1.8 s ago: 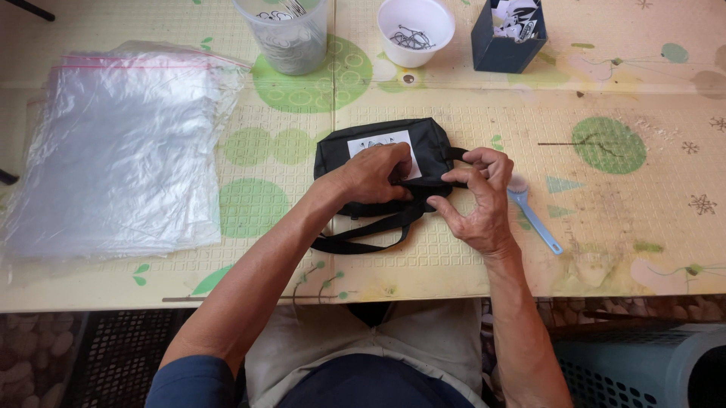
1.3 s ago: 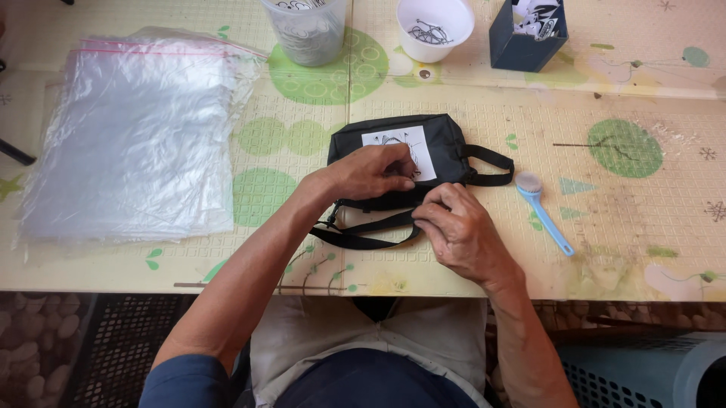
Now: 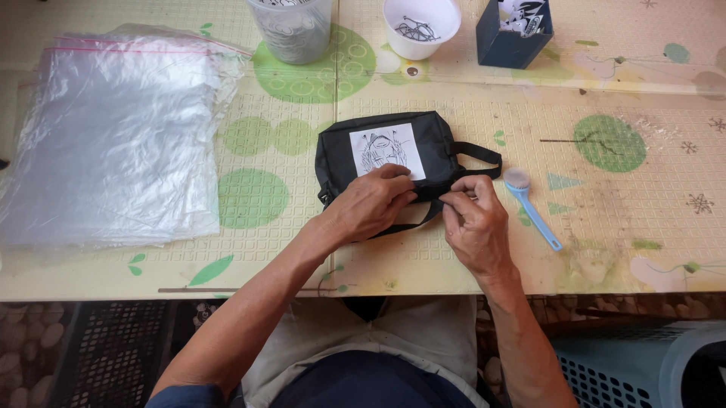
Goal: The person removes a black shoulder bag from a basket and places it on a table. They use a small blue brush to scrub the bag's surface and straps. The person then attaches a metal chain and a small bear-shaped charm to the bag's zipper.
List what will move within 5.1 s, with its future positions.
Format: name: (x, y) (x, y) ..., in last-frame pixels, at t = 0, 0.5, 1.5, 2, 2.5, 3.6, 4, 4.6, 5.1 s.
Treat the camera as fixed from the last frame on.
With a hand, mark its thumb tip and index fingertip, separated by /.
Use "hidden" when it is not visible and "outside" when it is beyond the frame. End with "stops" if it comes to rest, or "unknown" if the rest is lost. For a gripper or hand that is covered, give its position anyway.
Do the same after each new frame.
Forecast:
left hand: (413, 194)/(410, 201) (411, 196)/(412, 193) (420, 196)/(423, 196) (412, 196)/(416, 194) (396, 188)/(377, 205) (346, 224)/(350, 216) stops
right hand: (450, 201)/(445, 200) (447, 186)/(439, 186) (431, 191)/(430, 188) (441, 186)/(440, 187) (439, 181)/(438, 183) (448, 175)/(445, 184) (432, 192)/(425, 190) (403, 223)/(414, 212) (435, 192)/(440, 188)

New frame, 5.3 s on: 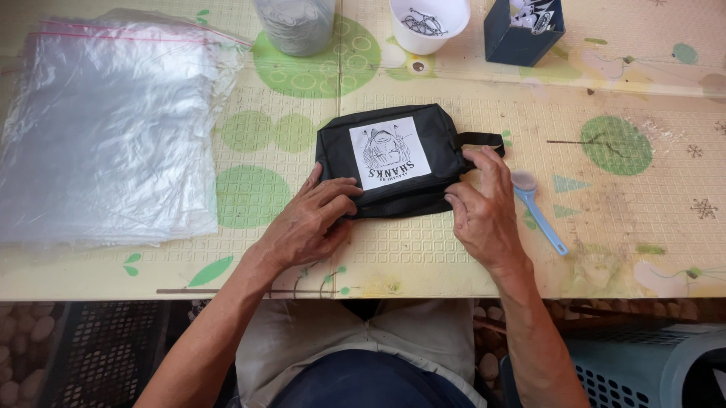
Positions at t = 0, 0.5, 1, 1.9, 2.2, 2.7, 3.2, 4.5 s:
left hand: (352, 222)/(352, 215) (354, 223)/(353, 215) (351, 224)/(352, 216) (351, 227)/(350, 219) (351, 226)/(351, 220) (349, 222)/(350, 219) (349, 222)/(350, 218) (416, 190)/(416, 189)
right hand: (447, 189)/(451, 192) (444, 199)/(460, 195) (482, 196)/(494, 188) (451, 186)/(458, 150) (457, 187)/(471, 156) (362, 207)/(367, 207) (411, 201)/(416, 206) (451, 180)/(456, 177)

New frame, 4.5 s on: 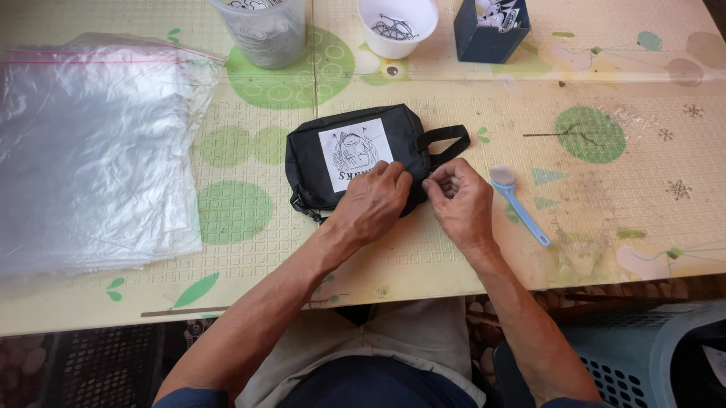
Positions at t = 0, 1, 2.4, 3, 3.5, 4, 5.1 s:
right hand: (430, 181)/(434, 177) (421, 171)/(435, 168) (423, 190)/(433, 183) (422, 170)/(427, 142) (423, 171)/(421, 154) (415, 187)/(425, 181) (423, 179)/(427, 171)

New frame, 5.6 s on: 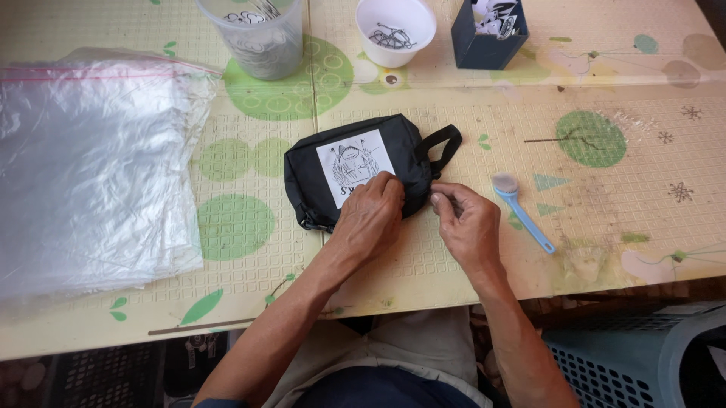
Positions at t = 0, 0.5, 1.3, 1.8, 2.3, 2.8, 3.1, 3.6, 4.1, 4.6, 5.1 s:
left hand: (396, 203)/(394, 202) (398, 193)/(397, 198) (396, 201)/(395, 201) (397, 206)/(395, 207) (397, 206)/(394, 209) (394, 208)/(400, 206) (391, 201)/(394, 200) (400, 199)/(399, 193) (387, 155)/(398, 162) (398, 153)/(401, 151) (392, 96)/(384, 99)
right hand: (440, 195)/(430, 190) (408, 204)/(416, 199) (417, 198)/(417, 198) (416, 207)/(418, 206) (425, 202)/(423, 198) (423, 203)/(426, 199) (418, 197)/(422, 189) (414, 148)/(405, 146) (402, 26)/(401, 17) (406, 33)/(393, 21) outside

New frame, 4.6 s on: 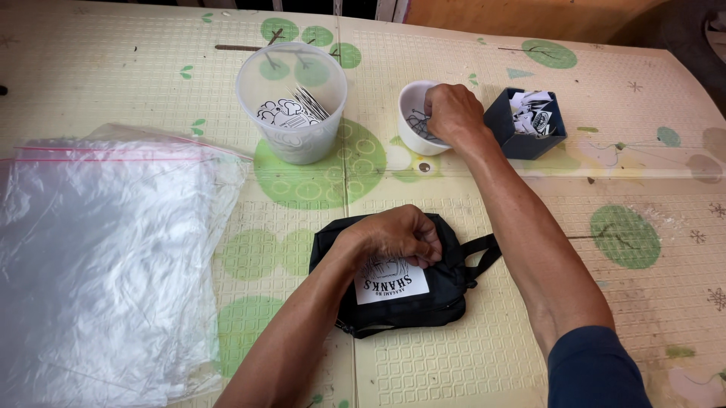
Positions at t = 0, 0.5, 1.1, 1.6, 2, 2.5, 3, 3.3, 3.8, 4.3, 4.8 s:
small metal chain: hidden (464, 101) (428, 200) (425, 207) (424, 209) (424, 200) (422, 208) (424, 210) (414, 202) (412, 209) (461, 265)
left hand: (435, 260)/(439, 257) (440, 217)/(431, 216) (428, 204)/(427, 181) (421, 192)/(420, 189) (430, 199)/(425, 194) (422, 192)/(419, 187) (423, 193)/(420, 193) (433, 195)/(421, 191) (415, 201)/(411, 190) (416, 201)/(415, 185) (461, 246)/(456, 228)
right hand: (440, 125)/(427, 112) (481, 86)/(487, 75) (441, 196)/(442, 189) (443, 197)/(437, 191) (427, 202)/(430, 192) (421, 201)/(427, 187) (414, 205)/(423, 187) (410, 209)/(421, 193) (407, 214)/(418, 197) (407, 215)/(416, 198) (457, 260)/(464, 244)

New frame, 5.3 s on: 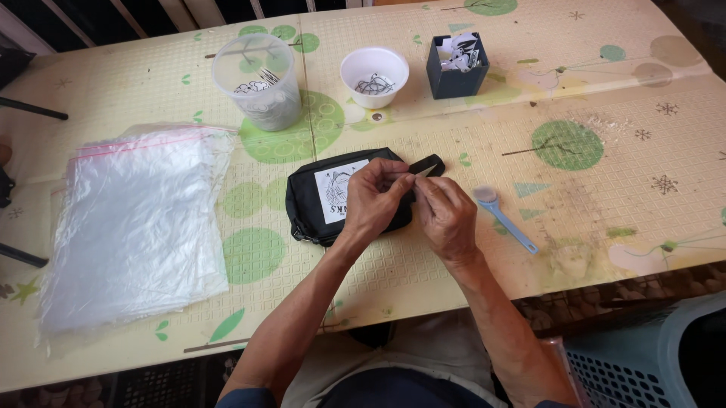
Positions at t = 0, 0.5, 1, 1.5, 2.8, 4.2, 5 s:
small metal chain: (415, 177) (421, 208) (411, 208) (404, 203) (393, 219) (393, 222) (390, 216)
left hand: (413, 176)/(408, 167) (392, 220)/(390, 205) (390, 224)/(389, 221) (400, 226)/(388, 210) (387, 214)/(383, 205) (386, 221)/(389, 208) (380, 215)/(384, 207)
right hand: (418, 185)/(414, 179) (424, 209)/(424, 209) (415, 209)/(413, 210) (408, 204)/(406, 205) (399, 222)/(400, 225) (398, 222)/(400, 227) (393, 214)/(395, 218)

